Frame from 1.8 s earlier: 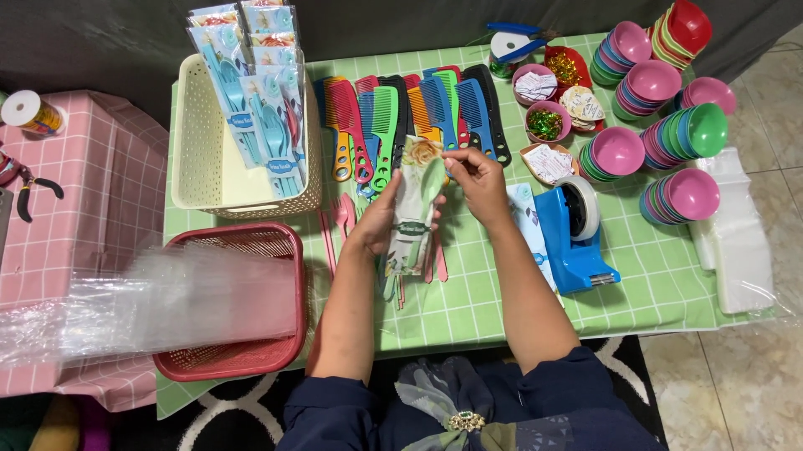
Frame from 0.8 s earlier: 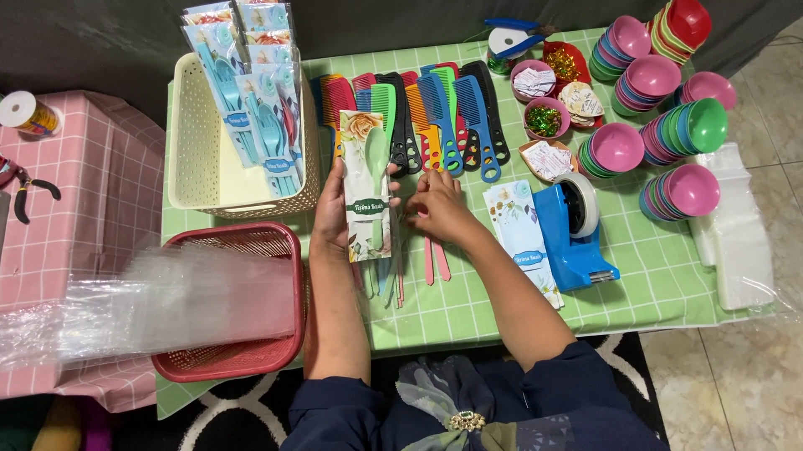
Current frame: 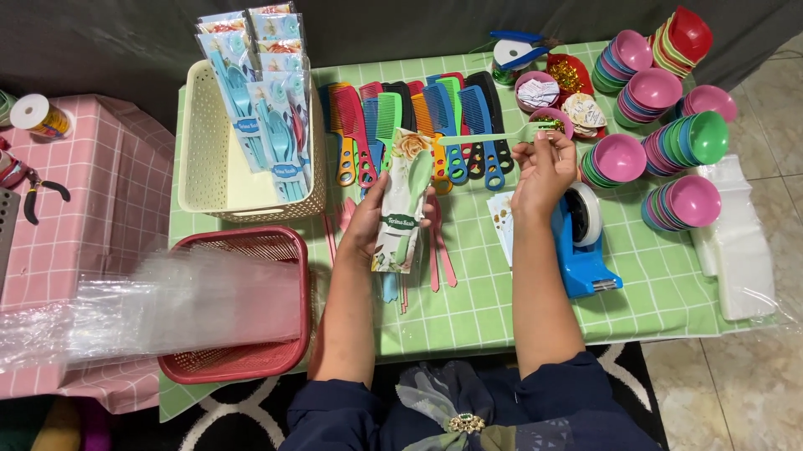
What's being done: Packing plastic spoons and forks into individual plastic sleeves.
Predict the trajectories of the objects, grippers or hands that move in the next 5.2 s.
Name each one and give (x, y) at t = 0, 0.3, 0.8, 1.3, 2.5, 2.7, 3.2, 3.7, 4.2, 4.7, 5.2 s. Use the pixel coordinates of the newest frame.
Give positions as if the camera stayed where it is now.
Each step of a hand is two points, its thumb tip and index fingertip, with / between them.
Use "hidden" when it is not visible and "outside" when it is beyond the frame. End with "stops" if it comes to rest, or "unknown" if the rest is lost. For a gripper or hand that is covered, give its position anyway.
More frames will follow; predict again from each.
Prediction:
floral card in clear plastic sleeve: (401, 209) (410, 213) (416, 219) (416, 218) (367, 198) (357, 196) (357, 196) (360, 196) (373, 199) (392, 202) (413, 212)
green plastic spoon: (413, 200) (423, 204) (426, 209) (425, 210) (374, 189) (366, 187) (366, 187) (369, 187) (381, 190) (401, 196) (423, 203)
green plastic fork: (492, 137) (474, 132) (442, 166) (427, 190) (368, 196) (358, 193) (359, 194) (362, 194) (375, 195) (395, 200) (417, 208)
pair of green chopsticks: hidden hidden hidden hidden (400, 260) (400, 260) (404, 261) (422, 211) (465, 166) (480, 132) (463, 87)
left hand: (383, 170)/(419, 180) (398, 170)/(429, 185) (408, 174)/(437, 187) (409, 175)/(436, 189) (337, 160)/(382, 161) (323, 161)/(369, 158) (324, 160)/(370, 159) (330, 159)/(374, 159) (345, 162)/(387, 164) (371, 169)/(402, 163) (399, 175)/(434, 176)
right hand: (543, 132)/(551, 135) (524, 116)/(531, 117) (467, 122)/(472, 113) (445, 142)/(445, 136) (425, 172)/(421, 162) (410, 198)/(405, 190) (398, 223)/(401, 194) (426, 182)/(425, 162) (463, 156)/(469, 142) (485, 129)/(522, 77) (483, 57)/(515, 4)

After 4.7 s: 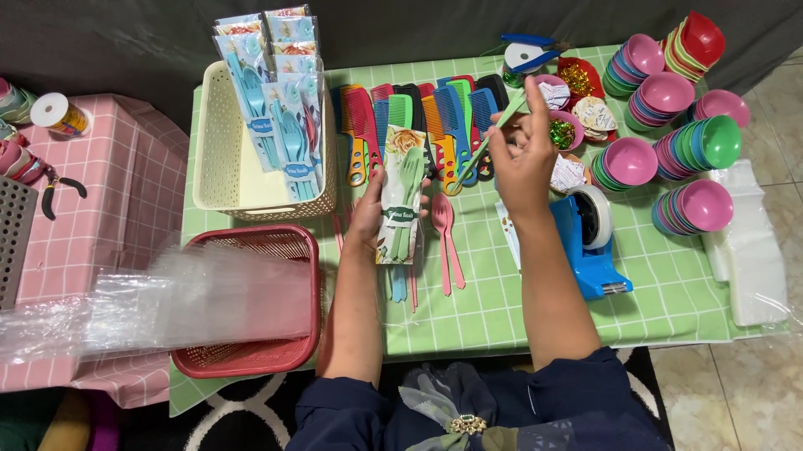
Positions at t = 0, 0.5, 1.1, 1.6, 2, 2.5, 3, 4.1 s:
floral card in clear plastic sleeve: (400, 203) (421, 213) (419, 210) (416, 204) (414, 204) (414, 206) (415, 207) (414, 213)
green plastic spoon: (409, 197) (431, 204) (429, 199) hidden hidden hidden hidden hidden
green plastic fork: (403, 200) (425, 209) (424, 206) (421, 200) (418, 200) (418, 202) stops
pair of green chopsticks: (491, 134) (475, 89) (417, 147) (409, 173) (403, 184) (402, 190) (405, 200) (404, 208)
left hand: (380, 169)/(411, 164) (408, 175)/(443, 178) (403, 175)/(438, 174) (394, 166)/(426, 172) (389, 164)/(428, 168) (390, 165)/(429, 169) (391, 164)/(430, 169) (385, 164)/(425, 167)
right hand: (495, 131)/(533, 79) (494, 59)/(528, 7) (420, 118)/(418, 78) (414, 127)/(409, 107) (407, 126)/(402, 120) (403, 137)/(395, 124) (409, 146)/(400, 139) (419, 157)/(419, 156)

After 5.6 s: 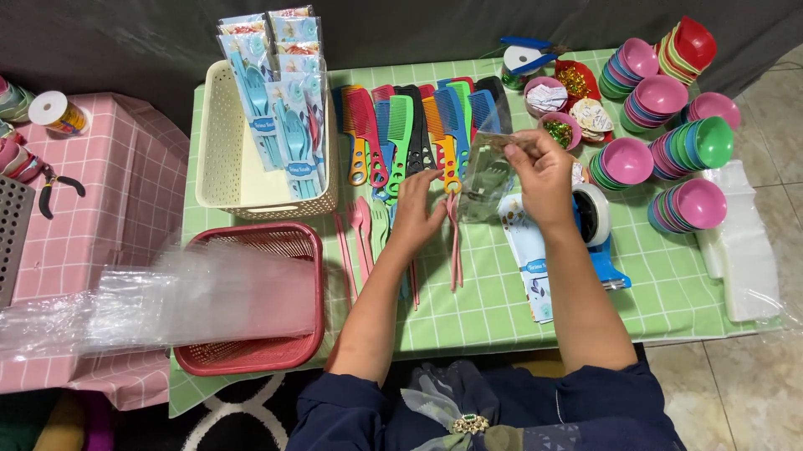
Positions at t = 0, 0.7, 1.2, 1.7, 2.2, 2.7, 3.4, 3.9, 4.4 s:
floral card in clear plastic sleeve: (487, 175) (476, 158) (399, 129) (398, 144) (394, 147) (408, 137) (446, 150) (453, 149) (459, 147)
green plastic fork: hidden (478, 164) (406, 138) (407, 155) (404, 157) (416, 153) (452, 162) hidden hidden
pair of green chopsticks: hidden (462, 159) (387, 135) (388, 154) (387, 154) (399, 146) (435, 157) hidden hidden
left hand: (444, 205)/(443, 172) (462, 214)/(460, 200) (426, 180)/(410, 188) (403, 173)/(400, 168) (388, 143)/(381, 153) (390, 115)/(386, 113) (423, 116)/(423, 101) (425, 117)/(432, 114) (435, 119)/(439, 114)
right hand: (506, 145)/(506, 139) (498, 118)/(501, 102) (424, 208)/(427, 174) (426, 224)/(433, 211) (437, 203)/(442, 199) (442, 187)/(443, 168) (480, 102)/(479, 103) (481, 108)/(480, 103) (492, 104)/(501, 97)

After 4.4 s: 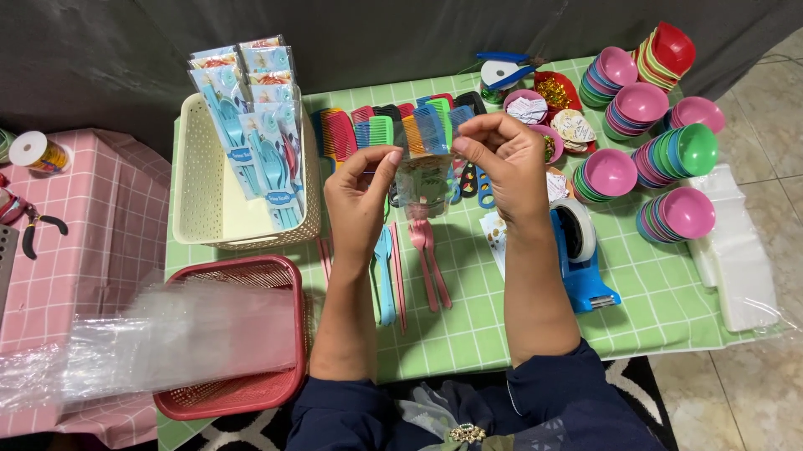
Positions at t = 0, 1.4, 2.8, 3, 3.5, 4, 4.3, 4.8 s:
floral card in clear plastic sleeve: (424, 182) (421, 189) (431, 192) (430, 187) (427, 178) (433, 197) (423, 187) (414, 187)
left hand: (397, 156)/(401, 150) (388, 158)/(398, 149) (399, 162)/(406, 165) (393, 164)/(409, 169) (370, 181)/(393, 189) (413, 242)/(409, 224) (416, 244)/(411, 226) (412, 249)/(407, 230)
right hand: (454, 137)/(463, 129) (452, 149)/(446, 148) (465, 145)/(461, 141) (465, 144)/(462, 140) (458, 209)/(451, 210) (478, 260)/(468, 260) (532, 251)/(530, 243) (609, 279)/(602, 277)

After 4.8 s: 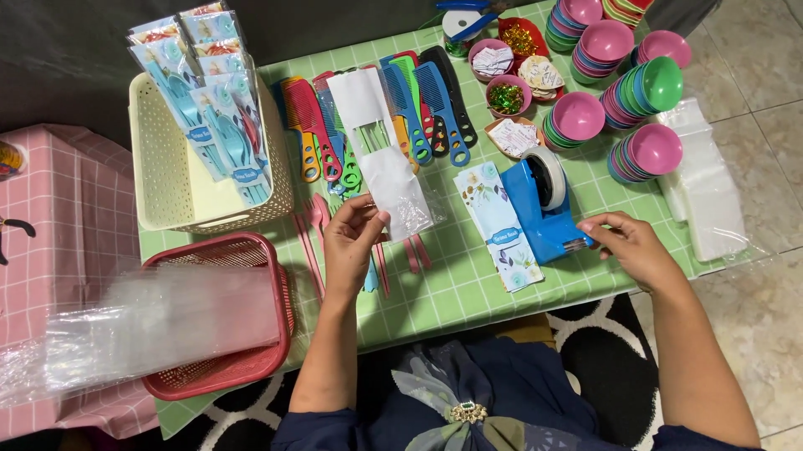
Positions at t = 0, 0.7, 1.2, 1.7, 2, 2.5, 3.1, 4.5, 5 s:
floral card in clear plastic sleeve: (380, 153) (377, 156) (379, 156) (383, 153) (386, 148) (382, 119) (369, 126) (352, 129) (358, 133)
blue tape dispenser: (543, 207) (542, 207) (545, 208) (546, 209) (543, 210) (526, 212) (529, 216) (536, 225) (536, 225)
left hand: (384, 217)/(378, 199) (380, 221)/(373, 201) (381, 221)/(376, 201) (388, 224)/(384, 205) (390, 220)/(387, 201) (386, 194)/(380, 177) (379, 193)/(373, 177) (361, 201)/(356, 184) (364, 201)/(359, 185)
right hand: (587, 231)/(581, 229) (592, 247)/(588, 246) (593, 259)/(584, 257) (589, 257)/(581, 259) (584, 260)/(578, 263) (520, 281)/(502, 261) (515, 257)/(562, 226) (420, 200)/(384, 191) (412, 203)/(384, 188)

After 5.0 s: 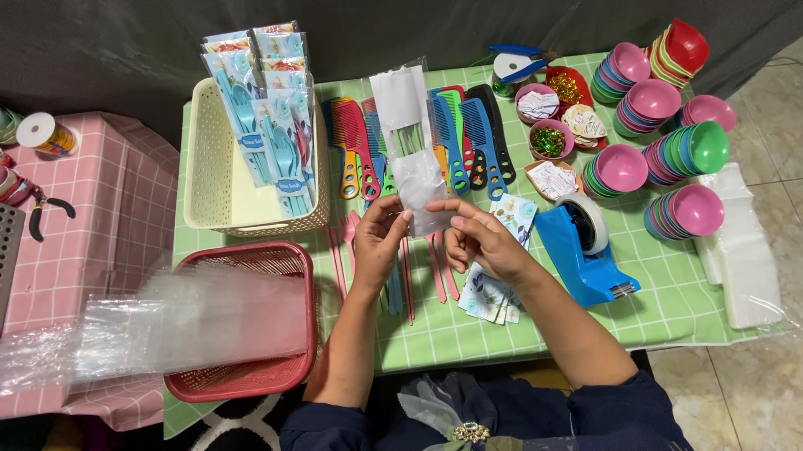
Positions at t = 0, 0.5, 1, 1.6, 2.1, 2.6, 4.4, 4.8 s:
floral card in clear plastic sleeve: (412, 149) (416, 154) (416, 155) (412, 157) (445, 197) (460, 205) hidden (194, 126)
green plastic fork: hidden hidden hidden hidden hidden (463, 215) hidden (203, 133)
pair of green chopsticks: hidden hidden hidden hidden hidden (447, 208) hidden (186, 132)
left hand: (407, 213)/(405, 197) (409, 214)/(407, 199) (407, 214)/(407, 198) (402, 216)/(401, 199) (425, 225)/(388, 179) (431, 244)/(434, 233) unknown
right hand: (457, 220)/(430, 203) (451, 232)/(435, 205) (429, 241)/(425, 203) (440, 231)/(437, 223) (484, 169)/(484, 166) (498, 140)/(499, 149) (474, 222)/(461, 208) (475, 220)/(461, 209)

